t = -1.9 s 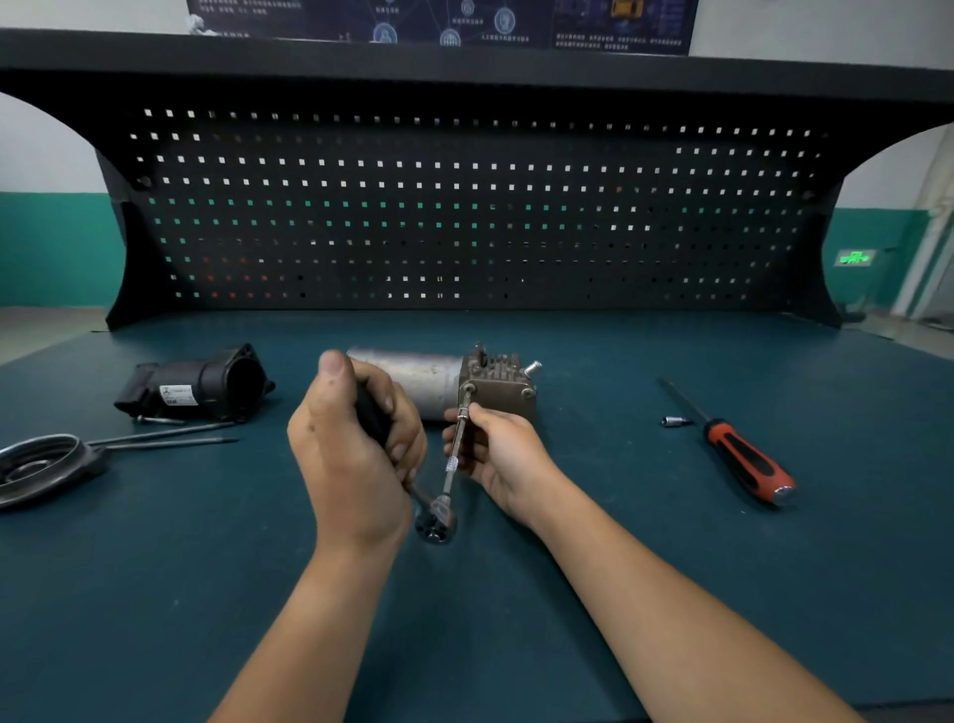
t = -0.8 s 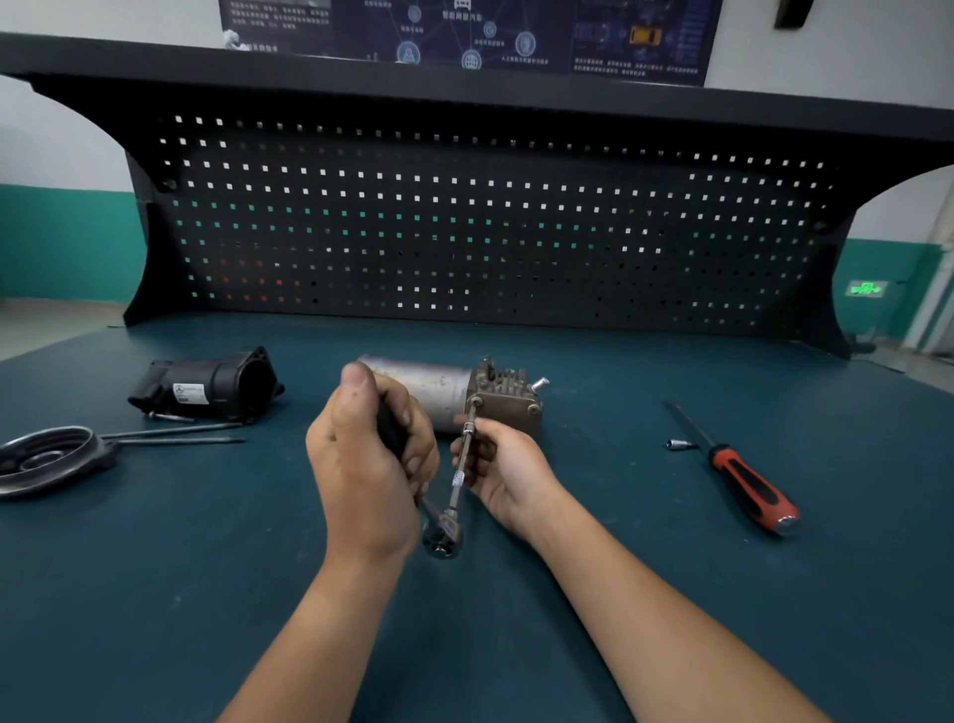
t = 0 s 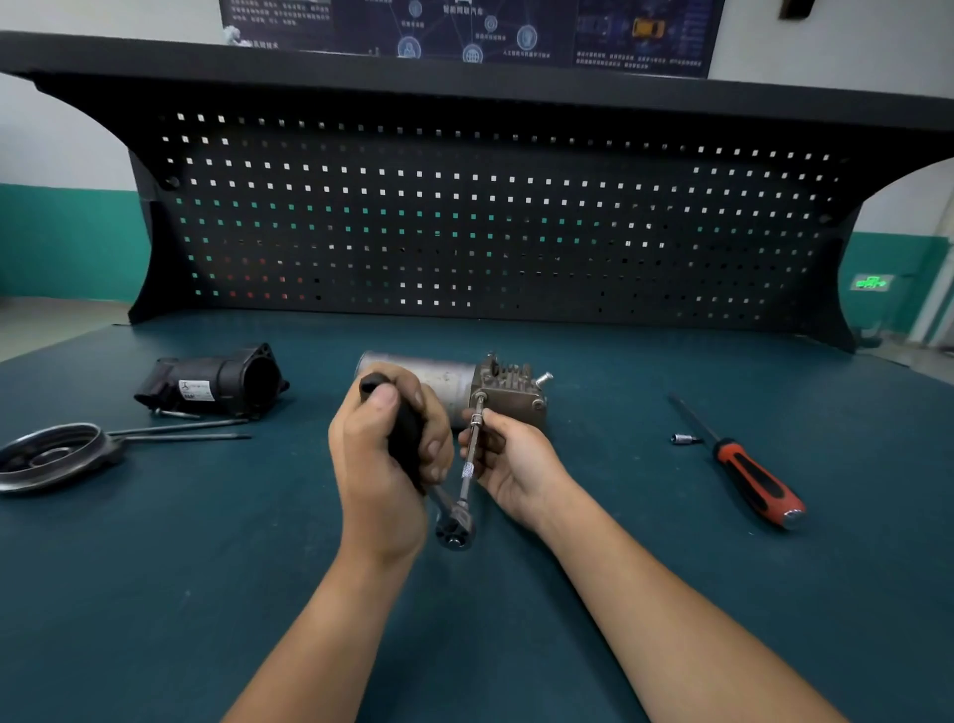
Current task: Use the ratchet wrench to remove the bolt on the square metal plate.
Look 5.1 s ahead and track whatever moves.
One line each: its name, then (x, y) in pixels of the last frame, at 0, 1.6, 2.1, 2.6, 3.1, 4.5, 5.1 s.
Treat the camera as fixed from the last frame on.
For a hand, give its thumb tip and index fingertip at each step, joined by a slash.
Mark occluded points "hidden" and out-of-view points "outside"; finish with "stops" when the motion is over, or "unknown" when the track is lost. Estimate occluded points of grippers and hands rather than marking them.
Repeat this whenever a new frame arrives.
ratchet wrench with black handle and extension bar: (429, 484) (473, 415) (502, 390) (509, 425) (332, 415) (351, 413) (418, 374)
left hand: (393, 390)/(424, 408) (462, 300)/(485, 357) (543, 357)/(526, 394) (549, 424)/(547, 444) (230, 312)/(295, 345) (295, 288)/(338, 337) (464, 352)/(459, 383)
right hand: (478, 413)/(460, 415) (524, 398)/(525, 380) (531, 402)/(532, 387) (519, 402)/(521, 381) stops

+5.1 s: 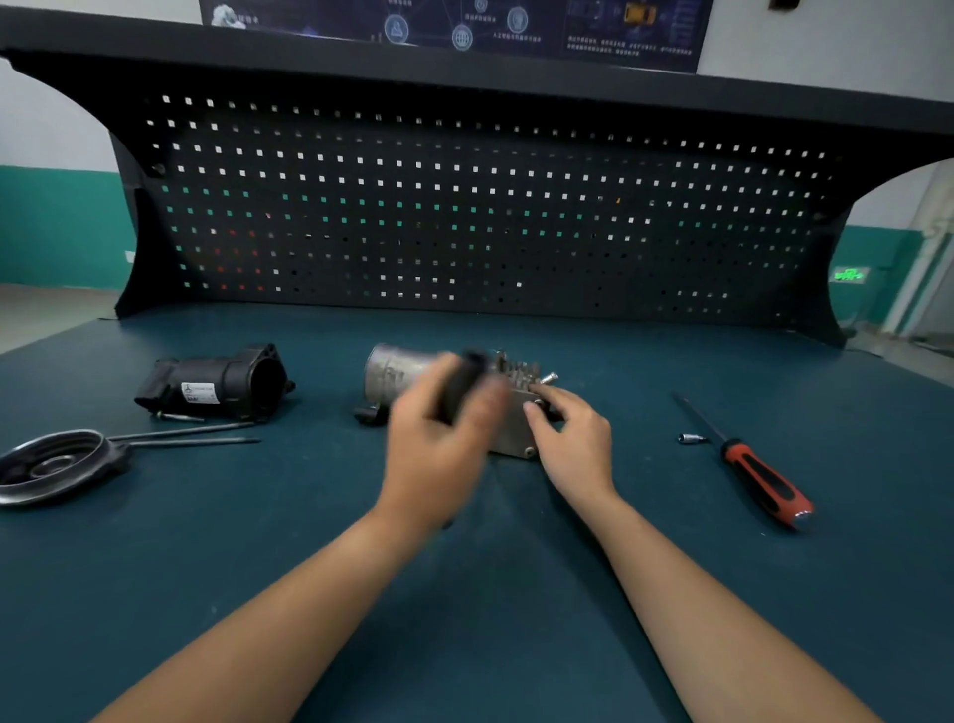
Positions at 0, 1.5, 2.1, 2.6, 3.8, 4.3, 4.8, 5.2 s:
ratchet wrench with black handle and extension bar: (458, 391) (503, 444) (424, 417) (520, 440) (515, 436) (354, 434) (563, 446) (393, 416)
left hand: (505, 369)/(498, 399) (539, 444)/(526, 451) (401, 301)/(423, 360) (564, 432)/(554, 446) (547, 423)/(536, 442) (243, 361)/(303, 383) (611, 462)/(581, 439) (351, 325)/(366, 329)
right hand: (530, 405)/(529, 385) (533, 401)/(532, 382) (532, 402)/(533, 382) (531, 403)/(530, 381) (522, 409)/(517, 396) (473, 400)/(451, 401) (521, 357)/(490, 348) (465, 410)/(449, 405)

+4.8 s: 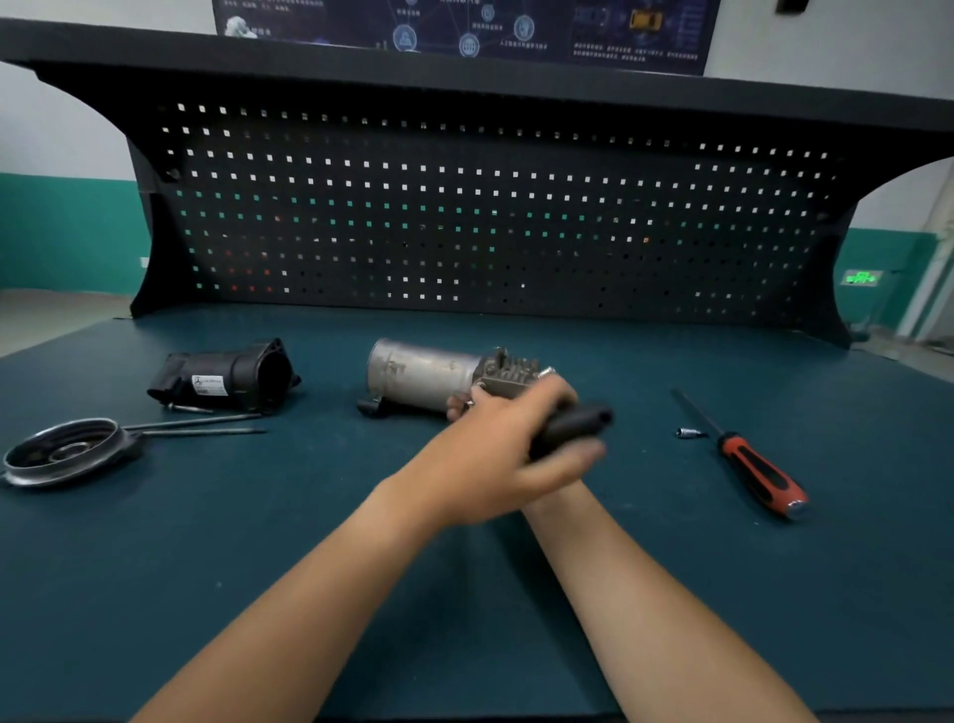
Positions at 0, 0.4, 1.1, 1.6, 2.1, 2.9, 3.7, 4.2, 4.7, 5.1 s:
ratchet wrench with black handle and extension bar: (555, 431) (391, 403) (477, 387) (356, 417) (494, 430) (512, 435) (397, 401) (384, 409) (404, 409) (487, 422)
left hand: (597, 441)/(571, 421) (349, 310)/(363, 314) (506, 375)/(508, 387) (280, 345)/(339, 375) (518, 440)/(503, 452) (530, 445)/(530, 459) (361, 322)/(406, 381) (346, 317)/(395, 381) (376, 340)/(417, 393) (495, 427)/(504, 448)
right hand: (517, 348)/(487, 339) (463, 400)/(448, 395) (476, 403)/(452, 400) (465, 390)/(447, 404) (464, 407)/(458, 412) (471, 404)/(458, 414) (467, 401)/(452, 412) stops

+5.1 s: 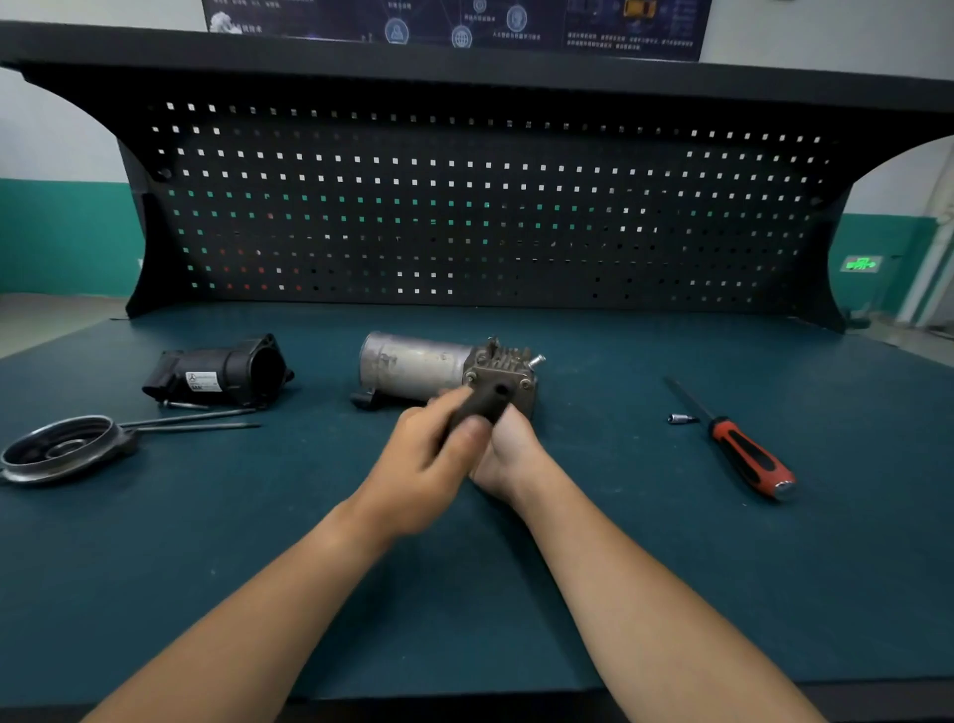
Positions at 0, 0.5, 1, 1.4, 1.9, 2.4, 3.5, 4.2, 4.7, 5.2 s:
ratchet wrench with black handle and extension bar: (474, 410) (350, 409) (494, 407) (343, 399) (442, 381) (390, 393) (388, 399) (334, 407) (511, 465) (333, 425)
left hand: (478, 412)/(487, 432) (269, 334)/(335, 369) (507, 415)/(505, 438) (273, 325)/(338, 364) (454, 373)/(462, 416) (373, 316)/(409, 387) (355, 321)/(396, 386) (253, 346)/(316, 377) (529, 461)/(508, 472) (247, 376)/(297, 402)
right hand: (456, 393)/(438, 397) (453, 389)/(446, 397) (463, 405)/(456, 403) (458, 393)/(442, 397) (453, 392)/(442, 400) (457, 395)/(439, 400) (515, 382)/(518, 361) stops

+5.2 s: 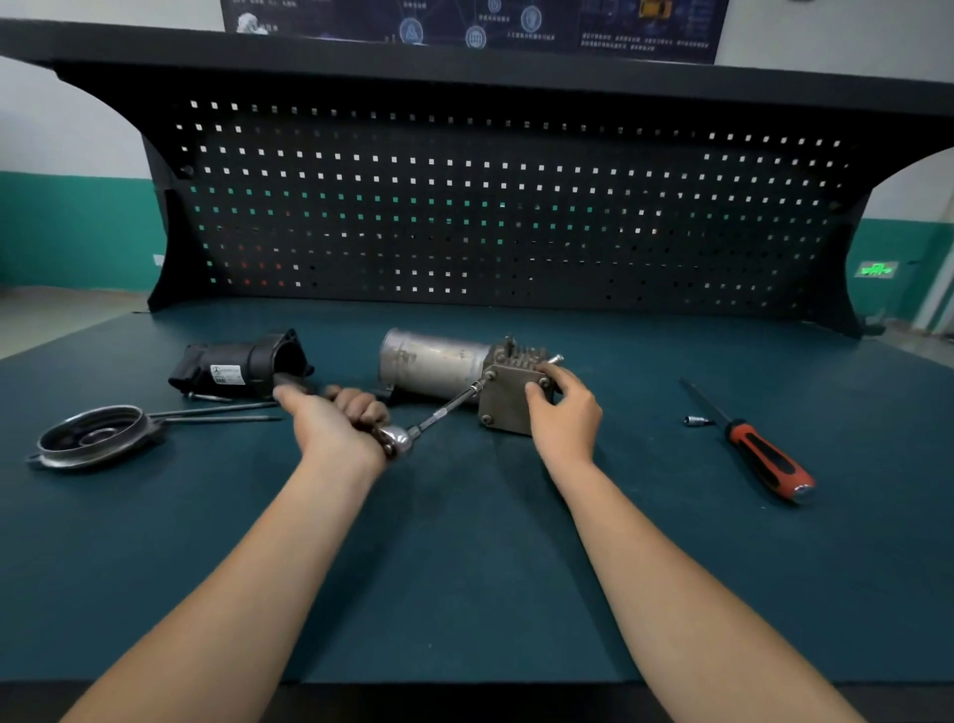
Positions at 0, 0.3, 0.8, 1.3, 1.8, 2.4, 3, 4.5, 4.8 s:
ratchet wrench with black handle and extension bar: (358, 419) (497, 383) (364, 365) (370, 379) (420, 389) (468, 374) (510, 390) (476, 385) (338, 414)
left hand: (276, 370)/(325, 396) (520, 374)/(511, 422) (287, 296)/(348, 324) (315, 301)/(370, 348) (367, 313)/(427, 370) (474, 362)/(486, 405) (521, 388)/(532, 418) (487, 368)/(489, 409) (259, 367)/(307, 389)
right hand: (535, 383)/(540, 363) (535, 384)/(537, 363) (539, 382)/(538, 364) (489, 391)/(479, 400) (483, 382)/(458, 385) (476, 379)/(463, 391) (490, 393)/(476, 394) (532, 375)/(535, 363) (529, 375)/(533, 365)

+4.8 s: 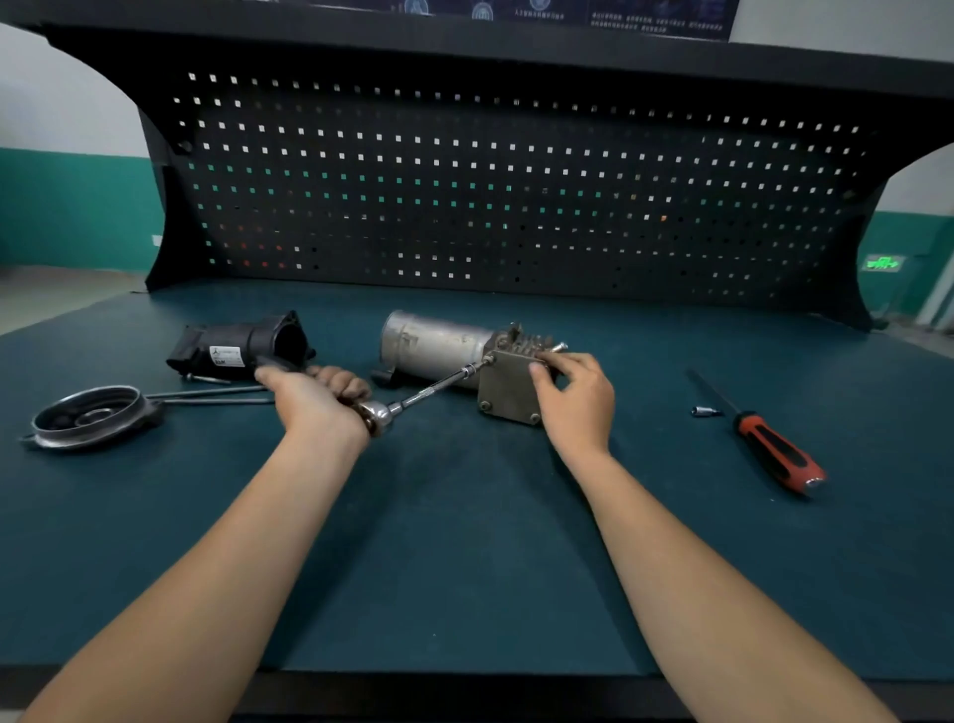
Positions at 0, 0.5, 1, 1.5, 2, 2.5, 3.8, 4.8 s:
ratchet wrench with black handle and extension bar: (340, 398) (357, 371) (514, 421) (370, 379) (435, 374) (396, 373) (379, 362) (393, 361)
left hand: (259, 348)/(309, 371) (287, 295)/(350, 341) (534, 417)/(522, 440) (305, 295)/(367, 352) (420, 325)/(445, 391) (383, 316)/(398, 342) (335, 296)/(381, 305) (366, 307)/(401, 332)
right hand: (535, 361)/(539, 352) (467, 378)/(453, 372) (471, 382)/(460, 383) (470, 373)/(455, 374) (480, 370)/(463, 375) (467, 373)/(453, 377) stops

